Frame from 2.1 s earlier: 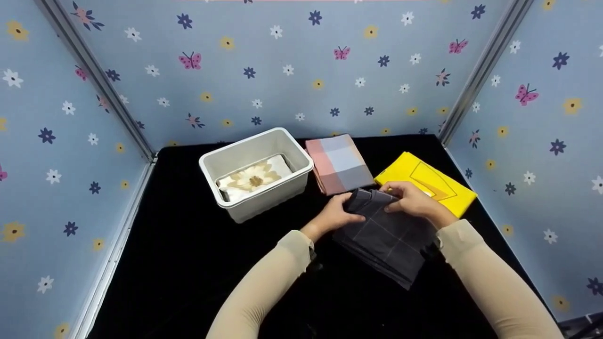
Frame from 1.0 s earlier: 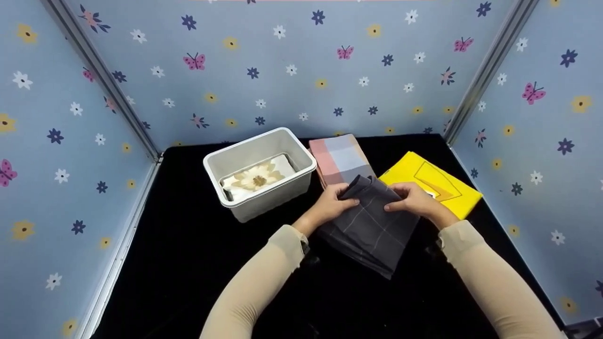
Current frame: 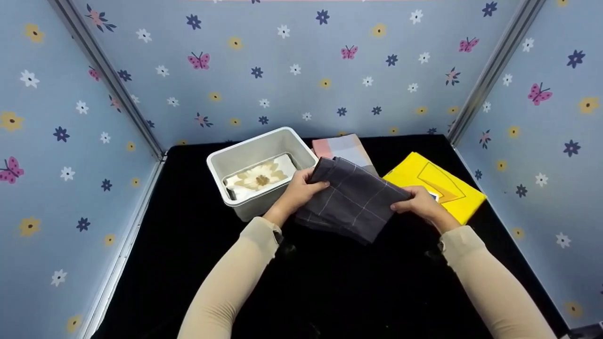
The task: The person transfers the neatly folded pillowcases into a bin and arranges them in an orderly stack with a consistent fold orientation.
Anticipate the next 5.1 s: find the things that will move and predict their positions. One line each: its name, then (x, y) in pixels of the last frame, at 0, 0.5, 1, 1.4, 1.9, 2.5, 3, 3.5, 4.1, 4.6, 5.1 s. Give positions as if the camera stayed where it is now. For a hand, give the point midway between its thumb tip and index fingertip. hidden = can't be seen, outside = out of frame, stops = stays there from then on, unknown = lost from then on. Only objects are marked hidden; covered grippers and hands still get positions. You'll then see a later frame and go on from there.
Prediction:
dark gray grid-patterned pillowcase: (351, 200) (344, 199) (341, 203) (338, 206) (332, 200) (324, 195) (313, 191) (303, 183) (293, 172) (284, 163) (275, 154)
left hand: (323, 176) (310, 176) (306, 181) (307, 179) (299, 177) (287, 177) (276, 173) (263, 168) (250, 161) (242, 157) (232, 148)
right hand: (383, 200) (377, 182) (370, 178) (360, 190) (356, 189) (348, 181) (337, 177) (332, 170) (323, 154) (317, 148) (309, 137)

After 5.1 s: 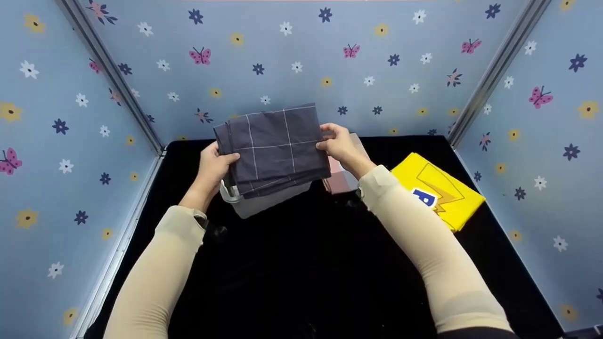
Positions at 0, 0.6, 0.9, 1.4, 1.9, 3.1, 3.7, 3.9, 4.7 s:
dark gray grid-patterned pillowcase: (274, 151) (262, 140) (260, 137) (261, 149) (262, 151) (267, 163) stops
left hand: (232, 144) (222, 142) (219, 142) (223, 152) (222, 152) (240, 150) (254, 153) (259, 154) (276, 165)
right hand: (309, 135) (300, 129) (298, 130) (296, 139) (297, 143) (316, 140) (336, 140) (341, 141) (360, 148)

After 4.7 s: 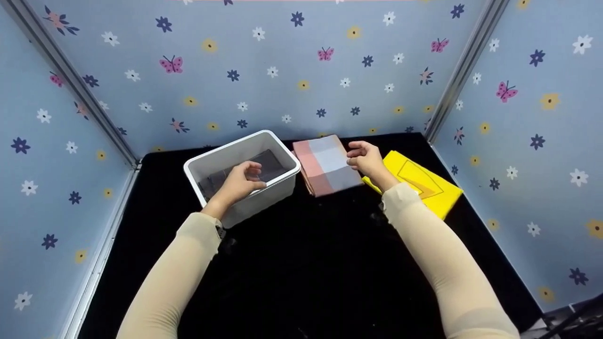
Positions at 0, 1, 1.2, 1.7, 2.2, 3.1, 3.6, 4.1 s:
right hand: (340, 149) (357, 167) (358, 169) (355, 170) (351, 171) stops

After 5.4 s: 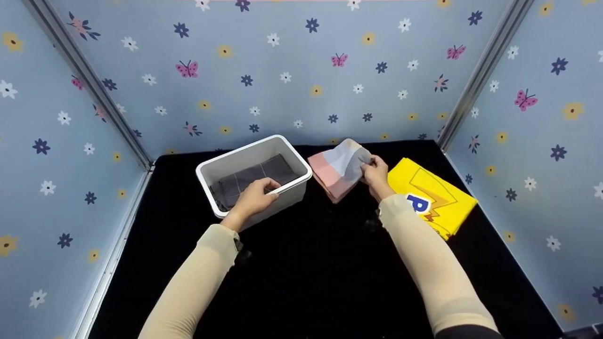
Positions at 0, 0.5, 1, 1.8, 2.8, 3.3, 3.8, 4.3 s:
pink, blue and gray plaid pillowcase: (340, 169) (353, 171) (363, 173) (369, 193) (354, 195) (347, 188) (343, 193) (330, 194)
left hand: (272, 187) (273, 187) (270, 180) (302, 196) (309, 198) (298, 181) (292, 178) (284, 175)
right hand: (356, 156) (368, 148) (374, 145) (374, 157) (369, 158) (371, 148) (364, 157) (354, 176)

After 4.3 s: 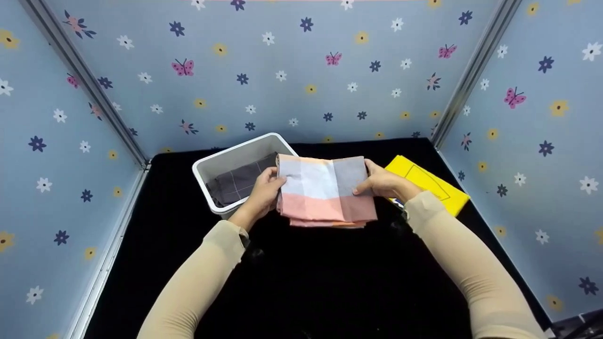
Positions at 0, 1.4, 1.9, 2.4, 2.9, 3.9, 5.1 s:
pink, blue and gray plaid pillowcase: (325, 190) (289, 174) (273, 168) (261, 160) (252, 157) (249, 164) (259, 175)
left hand: (279, 171) (241, 163) (226, 159) (214, 157) (205, 155) (205, 166) (220, 162)
right hand: (348, 172) (314, 157) (302, 154) (293, 141) (288, 137) (284, 148) (304, 145)

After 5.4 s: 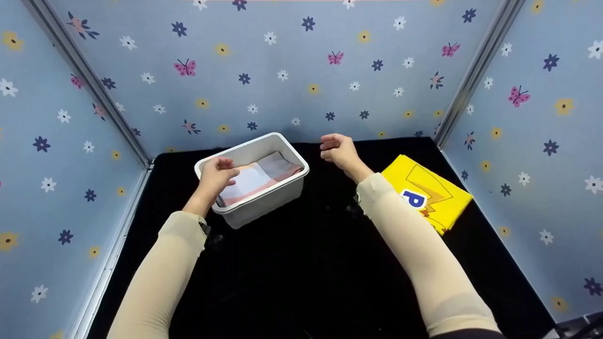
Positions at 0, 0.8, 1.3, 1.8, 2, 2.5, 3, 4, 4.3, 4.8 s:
left hand: (231, 162) (247, 166) (254, 169) (261, 172) (263, 173) (265, 177) (266, 179) (268, 184) stops
right hand: (314, 144) (336, 147) (350, 151) (364, 157) (368, 159) (377, 166) (386, 174) (413, 190) (422, 194) (436, 199)

